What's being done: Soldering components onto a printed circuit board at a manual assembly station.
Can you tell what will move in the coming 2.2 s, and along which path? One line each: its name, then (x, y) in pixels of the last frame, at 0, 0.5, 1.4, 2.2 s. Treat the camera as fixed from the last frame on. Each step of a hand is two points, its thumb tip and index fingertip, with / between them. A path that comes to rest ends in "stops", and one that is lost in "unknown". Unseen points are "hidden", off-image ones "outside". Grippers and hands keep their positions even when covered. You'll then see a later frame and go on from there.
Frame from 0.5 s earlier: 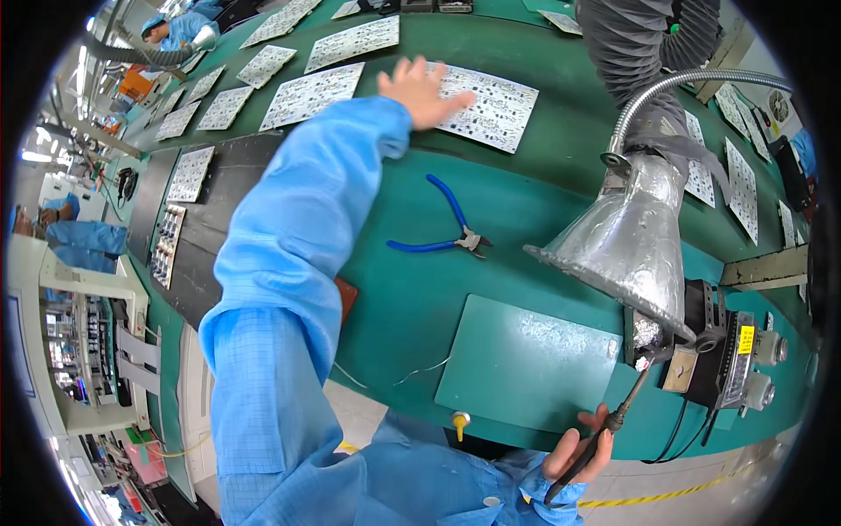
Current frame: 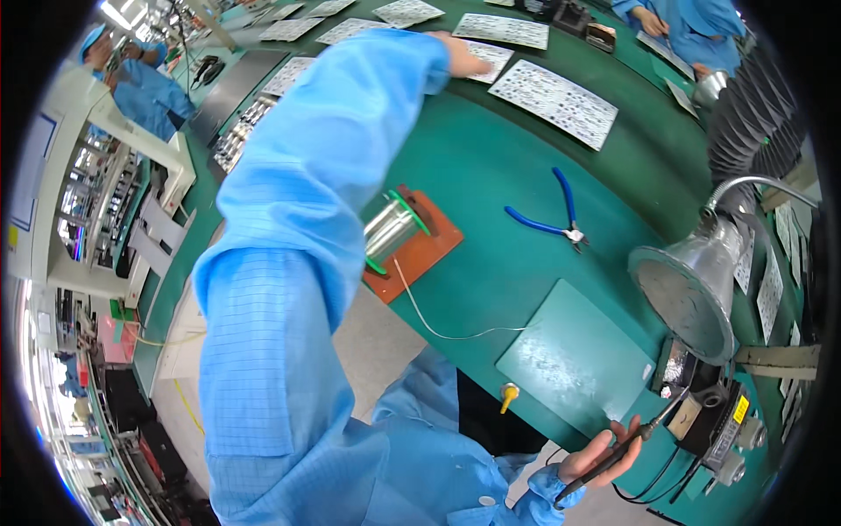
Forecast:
white printed circuit board panel: (288, 75) (297, 78) (327, 102) (537, 338)
black soldering iron: (620, 450) (618, 446) (619, 442) (628, 471)
left hand: (488, 73)/(460, 50) (317, 99)/(301, 86) (354, 129)/(301, 115) (428, 397)/(485, 285)
right hand: (609, 438)/(640, 434) (612, 433)/(642, 427) (609, 432)/(640, 427) (596, 464)/(641, 474)

